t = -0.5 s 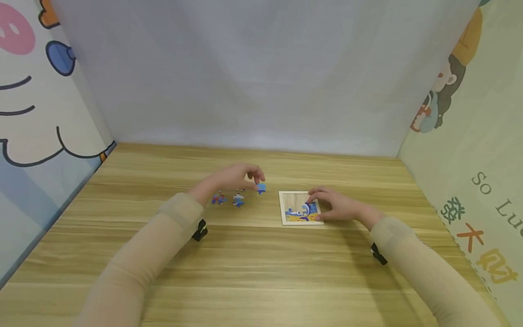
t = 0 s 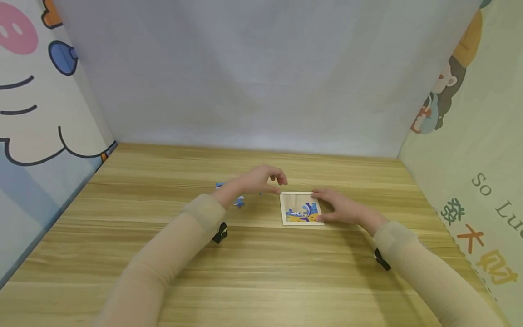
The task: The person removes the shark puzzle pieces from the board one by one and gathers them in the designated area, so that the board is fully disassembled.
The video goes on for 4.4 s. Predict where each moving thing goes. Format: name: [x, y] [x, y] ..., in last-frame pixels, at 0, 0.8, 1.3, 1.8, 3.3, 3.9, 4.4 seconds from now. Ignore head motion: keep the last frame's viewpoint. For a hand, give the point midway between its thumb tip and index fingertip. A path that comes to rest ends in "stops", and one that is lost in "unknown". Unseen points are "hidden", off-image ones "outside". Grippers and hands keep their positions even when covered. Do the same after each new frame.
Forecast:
blue and white shark puzzle piece: [310, 208] [310, 208] [310, 208] [312, 207] [300, 187] [275, 187] [263, 200]
left hand: [279, 187] [300, 200] [302, 205] [303, 203] [290, 185] [267, 184] [256, 197]

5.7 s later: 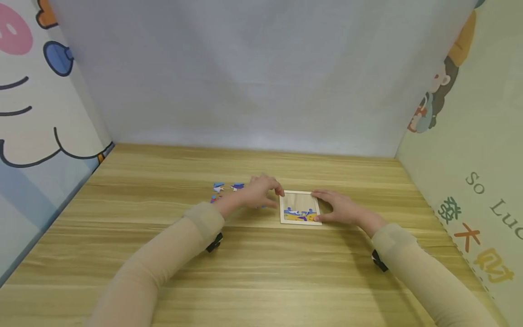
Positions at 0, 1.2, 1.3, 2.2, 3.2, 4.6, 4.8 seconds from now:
blue corner puzzle piece with yellow edge: [289, 214] [289, 214] [289, 214] [288, 215] [281, 207] [218, 211] [213, 215]
left hand: [277, 200] [283, 212] [283, 212] [283, 211] [276, 200] [216, 204] [213, 206]

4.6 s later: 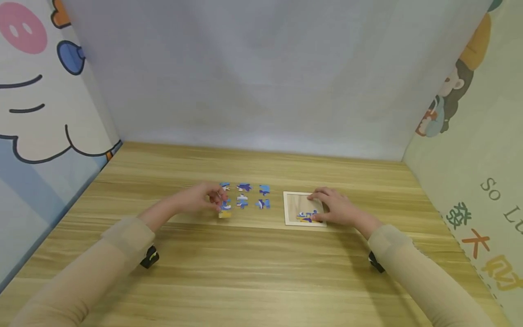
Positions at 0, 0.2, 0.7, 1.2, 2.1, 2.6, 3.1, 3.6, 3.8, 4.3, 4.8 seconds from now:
left hand: [223, 203] [220, 205] [218, 207] [233, 192] [278, 191] [294, 200] [296, 213] [296, 213] [296, 213] [297, 211] [295, 202]

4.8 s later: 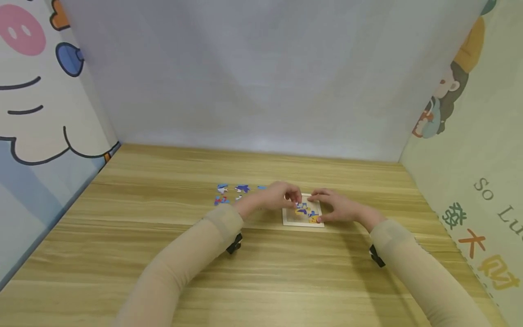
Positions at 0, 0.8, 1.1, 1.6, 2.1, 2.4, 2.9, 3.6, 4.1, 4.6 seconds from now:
blue and yellow shark fin puzzle piece: [302, 209] [283, 193] [270, 193] [253, 207] [238, 218] stops
left hand: [293, 203] [275, 189] [263, 189] [246, 201] [234, 211] [234, 211] [236, 209] [268, 195] [292, 199] [304, 209]

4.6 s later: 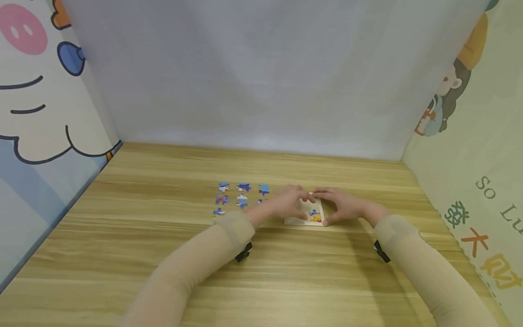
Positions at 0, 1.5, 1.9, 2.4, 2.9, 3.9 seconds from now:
orange and blue corner puzzle piece: [315, 216] [315, 215] [313, 205] [303, 190] [288, 190] [263, 217]
left hand: [305, 207] [307, 208] [306, 198] [296, 186] [281, 186] [259, 211]

